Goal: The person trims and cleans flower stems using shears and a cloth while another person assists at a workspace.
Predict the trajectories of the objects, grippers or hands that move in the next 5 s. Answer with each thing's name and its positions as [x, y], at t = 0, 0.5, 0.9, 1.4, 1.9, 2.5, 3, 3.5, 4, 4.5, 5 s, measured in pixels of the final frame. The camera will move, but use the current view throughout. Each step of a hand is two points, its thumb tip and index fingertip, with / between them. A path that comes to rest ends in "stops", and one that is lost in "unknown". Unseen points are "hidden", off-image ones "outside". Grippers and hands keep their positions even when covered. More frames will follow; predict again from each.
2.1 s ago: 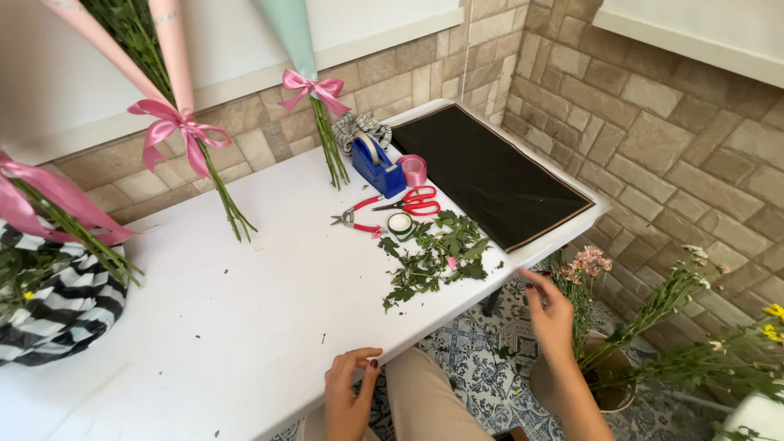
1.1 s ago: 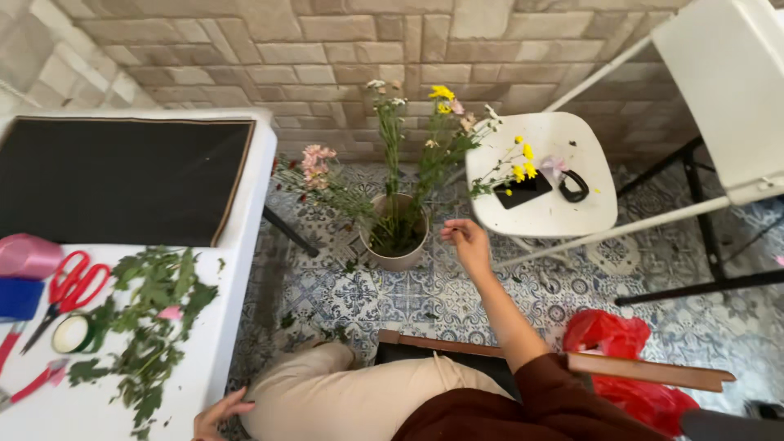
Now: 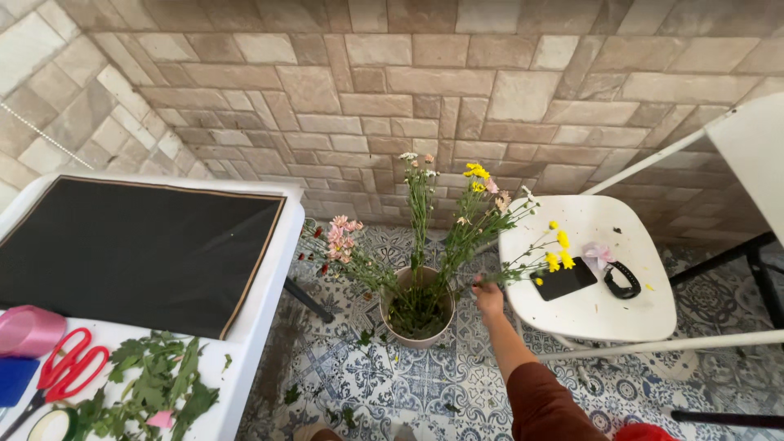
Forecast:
yellow chrysanthemum stem: [496, 277] [469, 246] [443, 243] [417, 306] [426, 317] [419, 319] [419, 317] outside outside outside outside
checked cloth: outside outside outside outside outside outside outside outside outside outside [165, 56]
right hand: [472, 285]/[477, 278] [453, 260]/[449, 257] [437, 274]/[433, 264] [434, 317]/[454, 284] [432, 351]/[438, 313] [430, 344]/[432, 311] [423, 349]/[421, 321] [356, 331]/[329, 320] outside outside outside

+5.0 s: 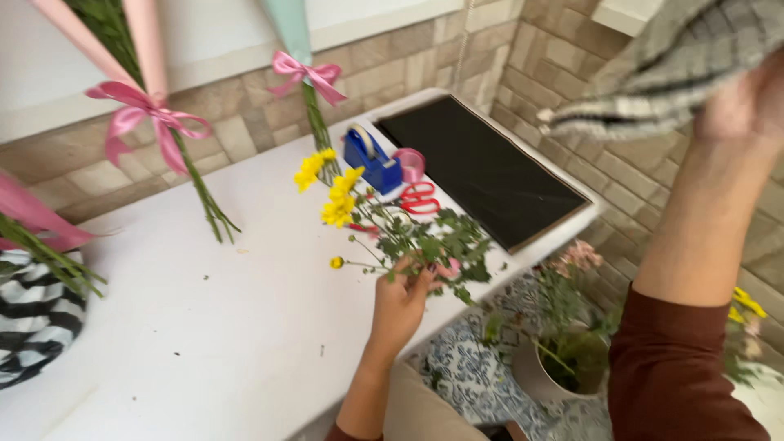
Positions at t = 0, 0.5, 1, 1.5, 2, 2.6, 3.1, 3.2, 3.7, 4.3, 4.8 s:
yellow chrysanthemum stem: [410, 251] [580, 312] [578, 290] [574, 278] [542, 276] [497, 257] [512, 269] [512, 273] [478, 274] [244, 320] [218, 339]
checked cloth: [668, 74] [532, 386] [547, 355] [592, 363] [536, 371] [619, 378] [503, 402] [506, 404] [525, 393] [538, 365] [532, 371]
left hand: [433, 265]/[448, 263] [601, 337]/[607, 324] [599, 318]/[616, 308] [602, 298]/[614, 291] [568, 292]/[578, 284] [519, 268]/[524, 257] [533, 284]/[541, 276] [531, 290]/[541, 283] [485, 280]/[493, 270] [135, 371]/[136, 354] [140, 372]/[144, 363]
right hand: [768, 15]/outside [601, 372]/[590, 356] [633, 378]/[609, 360] [619, 362]/[612, 369] [604, 364]/[597, 398] [633, 377]/[607, 374] [550, 379]/[538, 387] [557, 389]/[542, 409] [565, 389]/[553, 410] [591, 357]/[578, 353] [736, 381]/[710, 363]

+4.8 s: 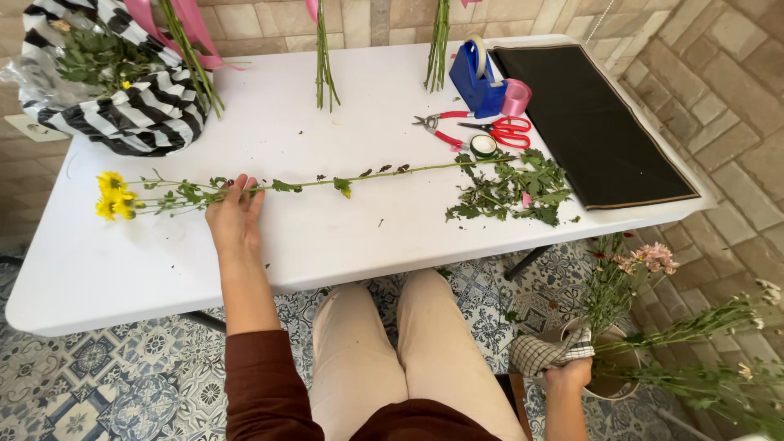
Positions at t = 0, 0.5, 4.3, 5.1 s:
yellow chrysanthemum stem: [294, 186] [338, 165] stops
checked cloth: [549, 352] hidden [632, 146] [632, 146]
white chrysanthemum stem: [692, 325] hidden [704, 349] [783, 336]
left hand: [232, 184]/[235, 181] [263, 207]/[224, 196] [517, 291]/[520, 275] [648, 320]/[633, 283]

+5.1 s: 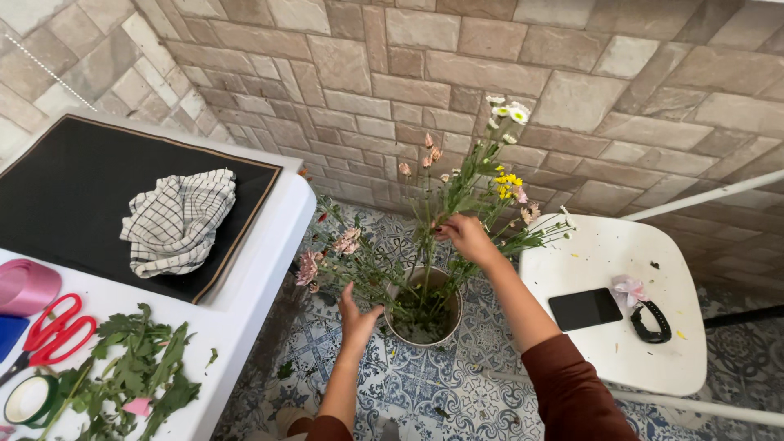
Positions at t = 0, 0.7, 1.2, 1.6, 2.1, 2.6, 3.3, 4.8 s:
checked cloth: [179, 222] [179, 222] [179, 222] [179, 222] [179, 222] [179, 222] [179, 222] [164, 212]
white chrysanthemum stem: [458, 196] [493, 200] [540, 245] [493, 265] [460, 271] [433, 286] [402, 306] outside
left hand: [383, 305]/[350, 282] [403, 271]/[374, 251] [392, 287]/[351, 262] [396, 317]/[398, 284] [407, 338]/[410, 304] [419, 349]/[416, 302] [392, 314]/[406, 306] outside/[77, 436]
right hand: [434, 232]/[438, 234] [464, 230]/[455, 224] [502, 263]/[493, 260] [464, 294]/[462, 298] [444, 300]/[443, 302] [427, 301]/[427, 303] [426, 323]/[443, 278] [180, 268]/[166, 234]

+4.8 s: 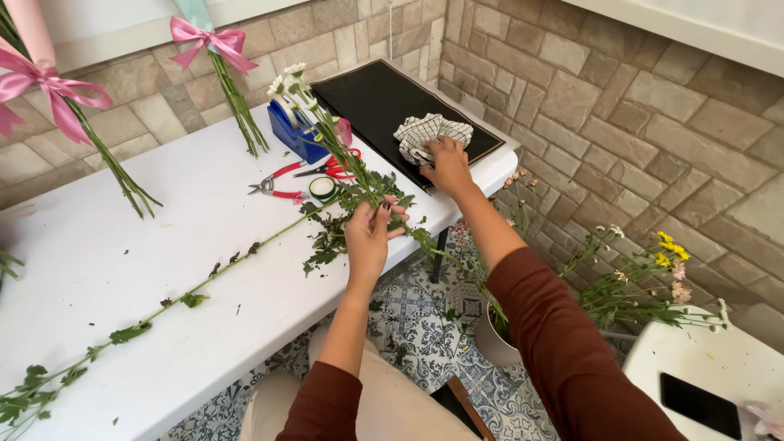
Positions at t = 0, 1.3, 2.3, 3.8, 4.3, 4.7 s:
checked cloth: [431, 135] [502, 283] [483, 337] hidden hidden hidden
white chrysanthemum stem: [380, 196] [504, 225] [540, 214] [93, 292] [125, 275] [162, 278]
left hand: [384, 204]/[394, 201] [499, 243]/[510, 236] [533, 249]/[544, 257] [125, 269]/[134, 257] [162, 252]/[169, 241] [187, 244]/[196, 245]
right hand: [421, 172]/[427, 147] [510, 266]/[506, 259] [514, 307]/[500, 323] unknown

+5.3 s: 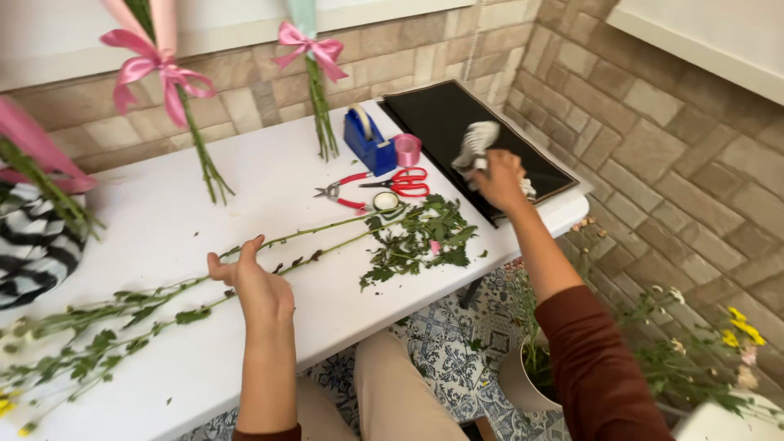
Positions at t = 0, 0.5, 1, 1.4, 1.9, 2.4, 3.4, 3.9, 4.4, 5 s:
checked cloth: [480, 149] [477, 177] stops
pale pink flower stem: [698, 365] [698, 365] [698, 365] [700, 376] [661, 356] [655, 352] [754, 361] [699, 352] [687, 357] [695, 360]
left hand: [260, 242]/[214, 257] [417, 257]/[398, 238] [561, 313]/[564, 296] [550, 323]/[558, 311] [546, 334]/[555, 325] [569, 357]/[582, 351] [690, 388]/[684, 363] [642, 365]/[633, 343] [630, 371]/[636, 349] [629, 370]/[635, 346]
right hand: [474, 173]/[483, 151] [619, 306]/[621, 295] [661, 403]/[662, 403] [645, 379]/[669, 381] [612, 372]/[613, 366] [592, 363]/[603, 359] [685, 387]/[690, 364] [641, 390]/[693, 379] [607, 396]/[618, 374] [600, 400]/[611, 374]

